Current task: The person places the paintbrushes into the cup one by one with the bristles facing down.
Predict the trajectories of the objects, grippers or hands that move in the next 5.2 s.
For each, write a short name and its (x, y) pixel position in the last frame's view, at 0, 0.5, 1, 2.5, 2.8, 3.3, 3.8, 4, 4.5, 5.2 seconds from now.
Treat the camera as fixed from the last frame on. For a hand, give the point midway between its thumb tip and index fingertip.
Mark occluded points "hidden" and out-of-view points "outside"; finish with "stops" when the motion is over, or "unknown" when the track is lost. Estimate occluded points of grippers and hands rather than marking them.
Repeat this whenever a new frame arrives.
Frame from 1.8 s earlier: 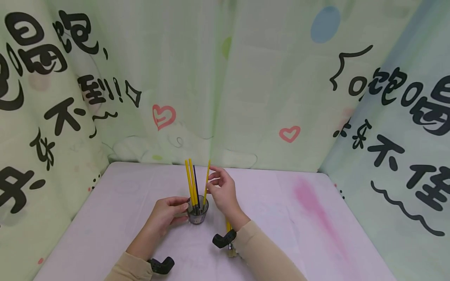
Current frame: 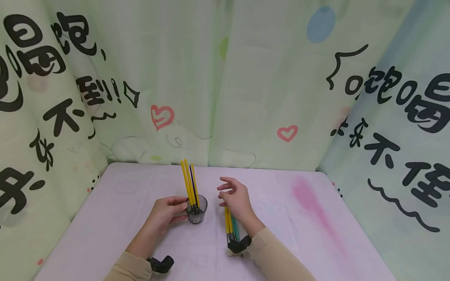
teal paintbrush: hidden (236, 223) (236, 223) (238, 218) (238, 212) (237, 198) (233, 188) (231, 184) (218, 178) (208, 184)
right hand: (226, 183) (239, 190) (239, 202) (241, 202) (241, 195) (244, 181) (244, 171) (242, 168) (231, 164) (216, 171)

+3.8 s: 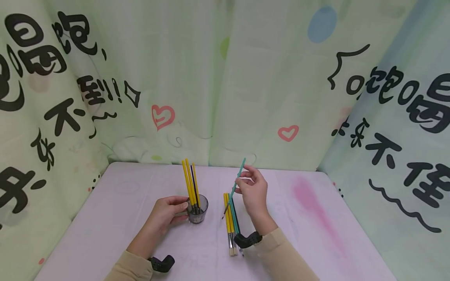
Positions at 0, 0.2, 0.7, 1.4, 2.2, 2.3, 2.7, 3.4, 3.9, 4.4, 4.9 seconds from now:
teal paintbrush: (234, 188) (232, 184) (219, 178) (209, 184) (199, 187) stops
right hand: (245, 171) (243, 168) (232, 164) (217, 170) (208, 175) (206, 176) (208, 179) (222, 182) (235, 187) (243, 197) (241, 205)

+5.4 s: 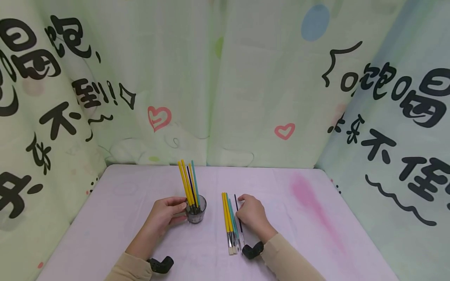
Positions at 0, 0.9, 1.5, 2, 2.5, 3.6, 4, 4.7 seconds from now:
thin black paintbrush: (240, 219) (241, 215) (234, 199) (225, 183) (214, 175) (200, 188) stops
right hand: (245, 204) (243, 203) (238, 187) (232, 173) (222, 167) (207, 178) (205, 181) (212, 182)

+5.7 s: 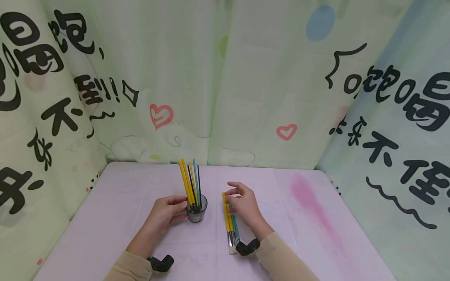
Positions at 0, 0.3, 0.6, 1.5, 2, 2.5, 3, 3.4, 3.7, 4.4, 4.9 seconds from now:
teal paintbrush: (236, 223) (236, 223) (236, 223) (237, 222) (238, 222) (239, 217) (234, 203) (229, 195) (226, 186) (210, 182) (206, 187)
right hand: (233, 188) (237, 192) (239, 198) (242, 207) (243, 207) (242, 203) (239, 189) (237, 179) (236, 171) (220, 169) (214, 174)

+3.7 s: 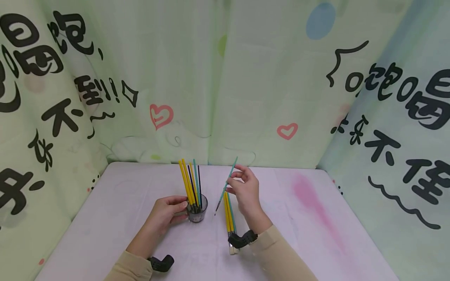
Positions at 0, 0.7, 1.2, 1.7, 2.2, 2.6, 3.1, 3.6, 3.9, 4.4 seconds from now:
teal paintbrush: (226, 186) (211, 182) (206, 187) (202, 188) stops
right hand: (236, 171) (220, 169) (214, 174) (209, 178) (214, 182) (219, 184) (229, 189) (236, 198) (238, 202) (239, 204)

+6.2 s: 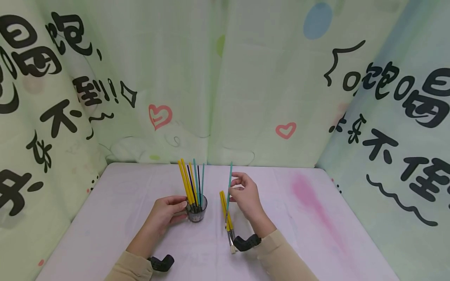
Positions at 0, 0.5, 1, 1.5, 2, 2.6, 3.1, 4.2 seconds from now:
teal paintbrush: (229, 194) (224, 183) (216, 177) (209, 184) (205, 187) stops
right hand: (236, 180) (234, 170) (227, 167) (218, 173) (213, 178) (214, 182) (220, 184) (234, 196)

